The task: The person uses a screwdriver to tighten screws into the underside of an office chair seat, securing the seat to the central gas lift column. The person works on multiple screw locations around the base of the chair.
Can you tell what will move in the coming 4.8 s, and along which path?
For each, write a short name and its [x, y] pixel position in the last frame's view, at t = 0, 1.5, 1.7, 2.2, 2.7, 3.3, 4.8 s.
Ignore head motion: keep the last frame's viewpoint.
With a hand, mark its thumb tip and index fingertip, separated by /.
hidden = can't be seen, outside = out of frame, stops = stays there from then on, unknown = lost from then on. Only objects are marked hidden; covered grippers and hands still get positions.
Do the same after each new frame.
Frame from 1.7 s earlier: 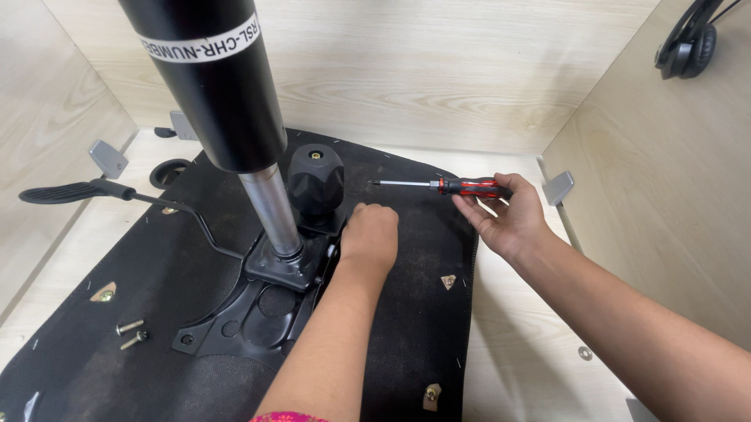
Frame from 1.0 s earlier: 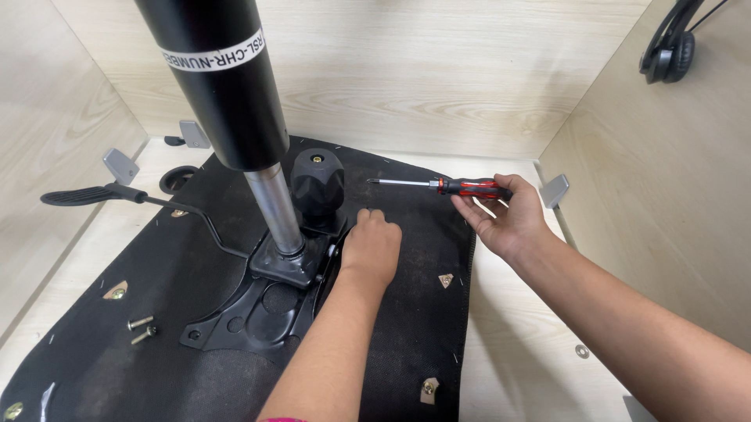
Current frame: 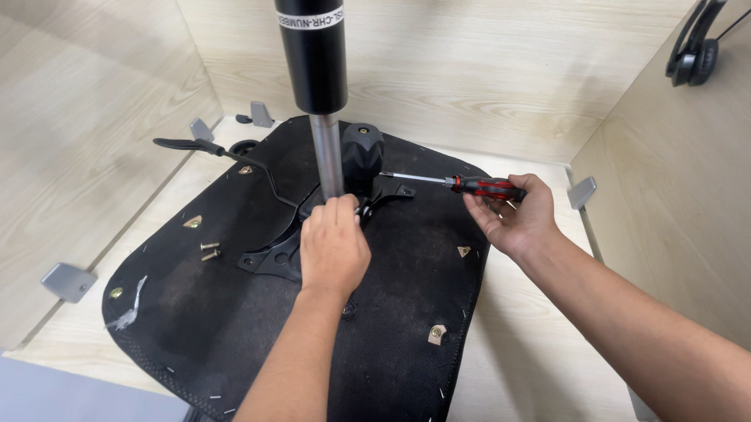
red and black screwdriver: [458, 183] [327, 227] [321, 231] [312, 234] [281, 225] [272, 227] [269, 196]
black office chair seat with gas lift column: [319, 240] [319, 240] [319, 240] [323, 257] [342, 269] [348, 273] [337, 270]
left hand: [356, 217]/[356, 204] [222, 278]/[226, 268] [219, 287]/[218, 256] [211, 266]/[203, 250] [206, 253]/[198, 225] [210, 231]/[201, 240] [199, 255]/[201, 265]
right hand: [512, 177]/[505, 188] [381, 206]/[378, 219] [375, 207]/[371, 222] [360, 210]/[358, 211] [325, 210]/[331, 215] [304, 207]/[321, 184] [291, 180]/[307, 164]

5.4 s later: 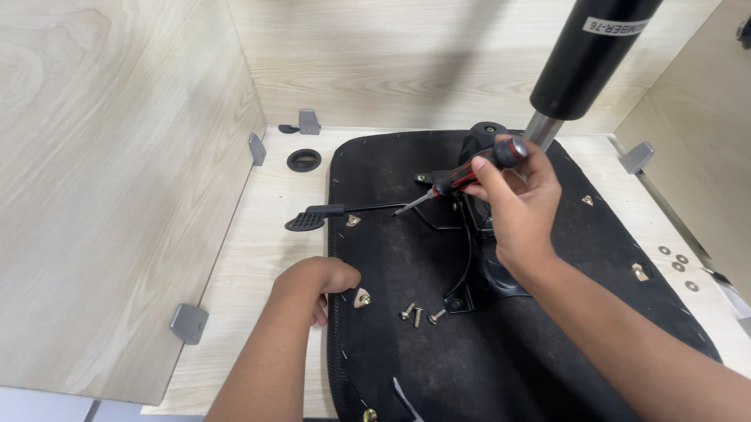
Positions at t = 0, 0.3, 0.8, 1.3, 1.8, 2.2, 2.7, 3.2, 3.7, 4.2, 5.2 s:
red and black screwdriver: [449, 183] [451, 172] [460, 145] [452, 142] [449, 135] [450, 125] [441, 123] [441, 123] [440, 122] [443, 123] [436, 122]
black office chair seat with gas lift column: [502, 261] [495, 243] stops
left hand: [349, 281]/[329, 284] [359, 268]/[330, 280] [389, 187]/[393, 180] [395, 196]/[397, 189] [397, 195]/[398, 189] [398, 200]/[397, 193] [400, 198]/[398, 193] [398, 182]/[396, 179] [407, 150]/[412, 146] [409, 154]/[411, 150] [413, 141]/[419, 133]
right hand: [481, 161]/[496, 140] [497, 137]/[510, 119] [482, 135]/[497, 106] [459, 134]/[468, 107] [456, 124]/[465, 97] [457, 111]/[465, 81] [431, 116]/[445, 85] [430, 112]/[456, 85] [440, 113]/[442, 90] [431, 103]/[450, 101] [431, 116]/[428, 104]

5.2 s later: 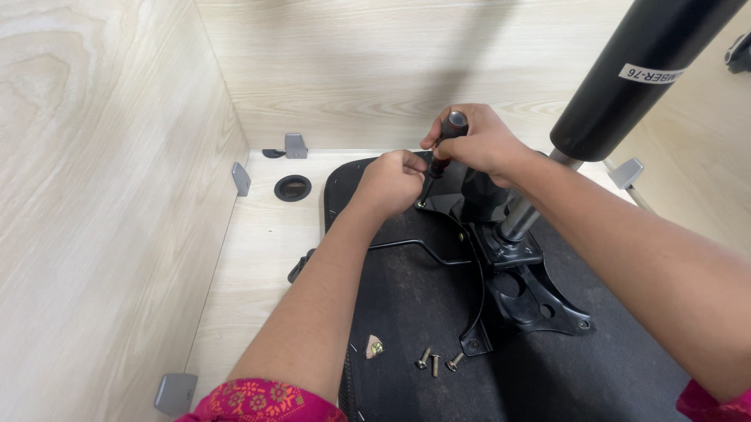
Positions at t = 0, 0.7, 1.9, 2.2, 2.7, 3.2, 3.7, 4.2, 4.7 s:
left hand: [417, 178]/[422, 169] [425, 174]/[428, 163] [443, 130]/[445, 108] [452, 134]/[444, 103] [455, 130]/[450, 105] [446, 136]/[451, 106] [455, 143]/[443, 114] [444, 135]/[444, 110] [442, 133]/[452, 104]
right hand: [436, 154]/[432, 141] [427, 148]/[455, 125] [439, 158]/[447, 125] [444, 148]/[444, 122] [437, 159]/[450, 121] [443, 152]/[448, 124] [440, 154]/[448, 126] [437, 161]/[452, 115] [448, 153]/[448, 119]

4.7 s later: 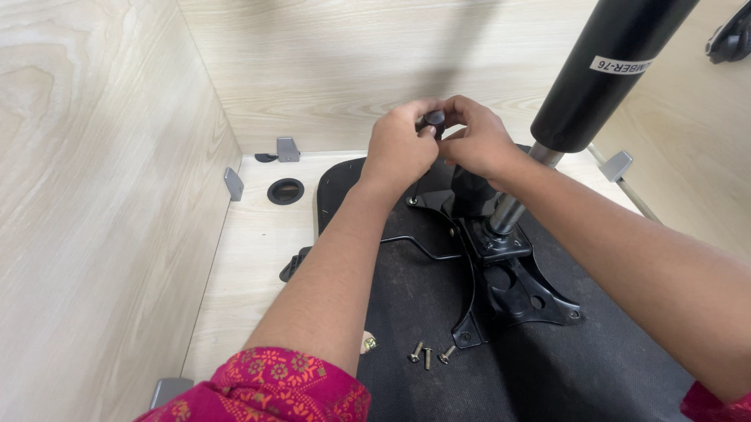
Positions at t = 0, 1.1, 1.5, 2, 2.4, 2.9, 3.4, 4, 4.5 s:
left hand: [430, 129]/[438, 101] [429, 129]/[432, 99] [440, 136]/[432, 112] [429, 127]/[433, 100] [443, 130]/[434, 97] [442, 139]/[429, 110] [431, 135]/[430, 97] [430, 141]/[438, 110] [435, 145]/[425, 119]

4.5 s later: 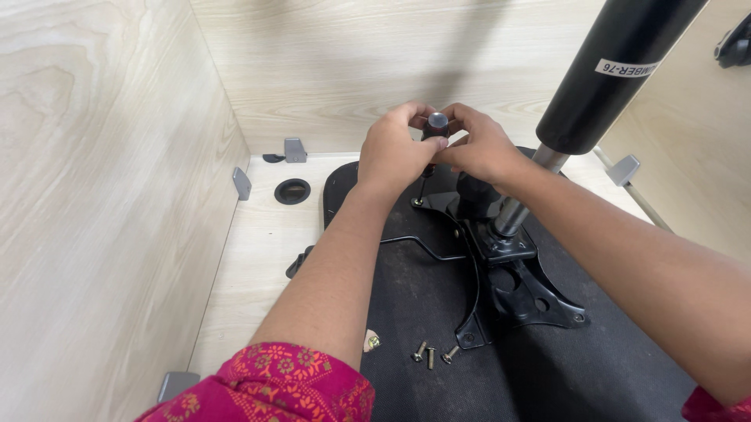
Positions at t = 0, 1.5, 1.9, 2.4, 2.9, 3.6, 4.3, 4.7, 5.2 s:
left hand: [439, 148]/[430, 122] [443, 147]/[432, 120] [436, 139]/[433, 111] [448, 144]/[433, 116] [436, 142]/[428, 115] [439, 144]/[428, 114] [439, 138]/[429, 112] [444, 140]/[431, 106] [448, 147]/[431, 116]

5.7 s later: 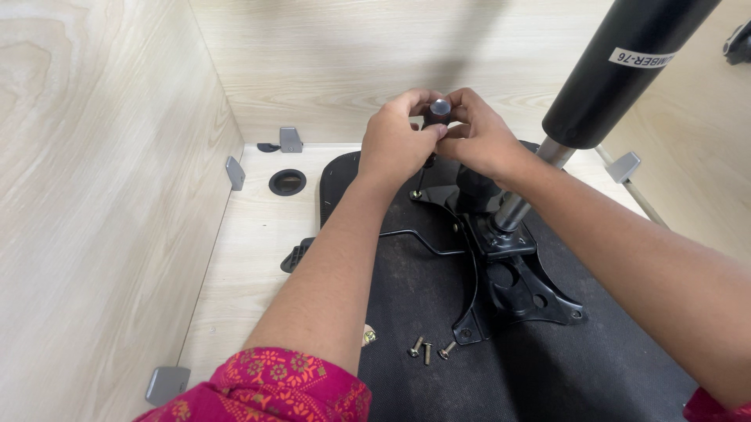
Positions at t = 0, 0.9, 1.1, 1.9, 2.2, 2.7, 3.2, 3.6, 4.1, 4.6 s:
left hand: [443, 132]/[439, 104] [446, 135]/[432, 107] [458, 140]/[429, 116] [451, 135]/[429, 109] [450, 136]/[435, 102] [448, 129]/[425, 112] [447, 141]/[440, 103] [448, 139]/[432, 115] [447, 143]/[436, 110] [433, 142]/[432, 112]
right hand: [434, 146]/[438, 109] [424, 157]/[436, 110] [424, 158]/[435, 119] [422, 160]/[433, 117] [433, 151]/[435, 110] [419, 161]/[438, 111] [432, 158]/[434, 119] [427, 156]/[438, 116] [431, 163]/[431, 121] [428, 157]/[437, 120]

